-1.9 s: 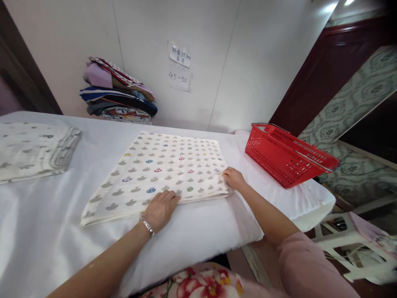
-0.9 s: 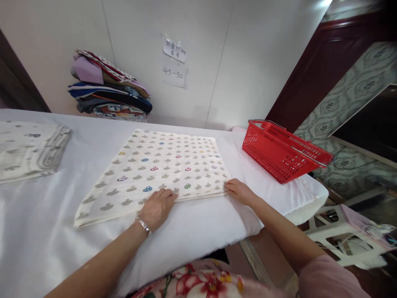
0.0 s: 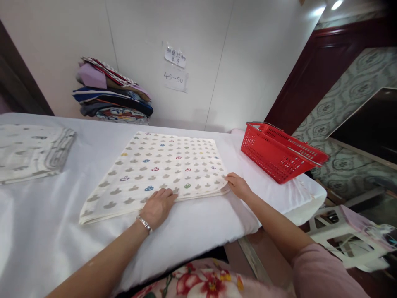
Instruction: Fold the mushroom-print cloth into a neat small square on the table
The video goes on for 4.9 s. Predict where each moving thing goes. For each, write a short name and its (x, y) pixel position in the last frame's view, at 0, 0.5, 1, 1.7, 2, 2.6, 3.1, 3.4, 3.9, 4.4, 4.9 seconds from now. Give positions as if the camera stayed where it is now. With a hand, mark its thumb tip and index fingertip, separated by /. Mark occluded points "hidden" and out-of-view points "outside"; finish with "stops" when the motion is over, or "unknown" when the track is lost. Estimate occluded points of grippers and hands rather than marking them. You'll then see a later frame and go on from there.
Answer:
left hand: (172, 200)/(177, 199) (172, 201)/(177, 198) (172, 201)/(177, 198) (172, 201)/(176, 199) (172, 201)/(176, 200) (172, 201)/(176, 199) (172, 201)/(176, 198) (174, 202)/(179, 202) (176, 202)/(180, 202) (175, 202)/(179, 203) (196, 196)/(195, 193)
right hand: (229, 182)/(223, 181) (229, 183)/(226, 185) (229, 190)/(224, 189) (228, 186)/(227, 187) (231, 190)/(227, 190) (231, 192)/(225, 189) (230, 188)/(226, 186) (237, 191)/(232, 190) (231, 192)/(226, 190) (231, 195)/(225, 194) (230, 195)/(223, 190)

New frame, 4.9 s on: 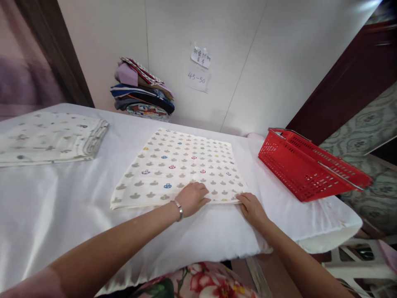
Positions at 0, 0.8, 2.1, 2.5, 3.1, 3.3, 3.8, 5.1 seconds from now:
white mushroom-print cloth: (183, 165) (186, 169) (190, 169) stops
left hand: (209, 199)/(208, 197) (232, 183)/(232, 174) (198, 157)/(196, 151) (150, 150)/(143, 146) (129, 188)/(121, 181) (128, 197)/(120, 184) (118, 200)/(118, 192) (112, 209)/(124, 199)

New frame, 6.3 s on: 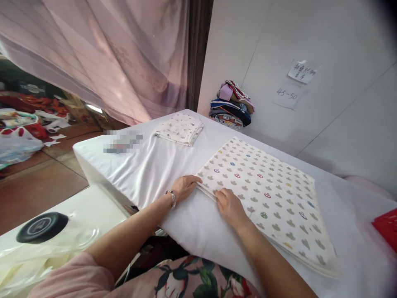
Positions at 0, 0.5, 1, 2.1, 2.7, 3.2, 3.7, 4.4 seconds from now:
left hand: (194, 183)/(202, 182) (194, 183)/(201, 183) (194, 183)/(201, 183) (194, 183)/(200, 183) (194, 182)/(201, 183) (195, 182)/(201, 180) (208, 199)/(209, 196) unknown

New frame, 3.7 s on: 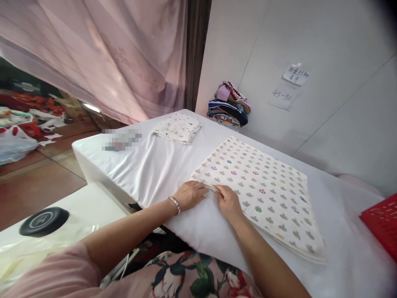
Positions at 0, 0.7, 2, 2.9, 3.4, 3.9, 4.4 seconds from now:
right hand: (220, 193)/(213, 187) (217, 196)/(209, 193) (233, 208)/(225, 206) (237, 210)/(235, 216) (237, 214)/(232, 217) stops

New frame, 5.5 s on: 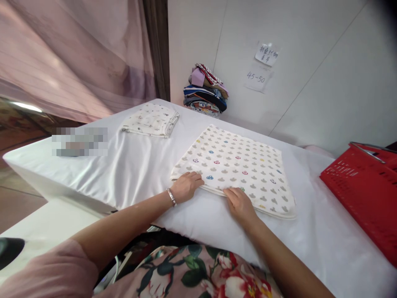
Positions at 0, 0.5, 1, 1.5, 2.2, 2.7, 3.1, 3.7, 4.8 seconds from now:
left hand: (195, 185)/(204, 185) (207, 189)/(208, 189) (207, 187)/(208, 187) (205, 186)/(204, 190) (205, 191)/(206, 190) (206, 187)/(204, 189) (206, 189)/(208, 187) (205, 194)/(206, 191) (208, 194)/(206, 195)
right hand: (230, 196)/(222, 193) (219, 194)/(217, 192) (221, 192)/(216, 191) (223, 192)/(218, 194) (220, 196)/(217, 196) (220, 196)/(216, 196) (222, 192)/(218, 194) (220, 196)/(216, 196) (221, 191)/(218, 192)

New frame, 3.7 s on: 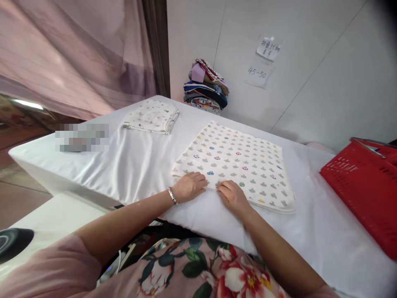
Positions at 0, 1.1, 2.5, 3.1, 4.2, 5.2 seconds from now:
left hand: (205, 188)/(206, 186) (208, 188)/(207, 190) (204, 186)/(206, 188) (208, 189)/(207, 188) (203, 183)/(209, 181) (178, 171)/(185, 172)

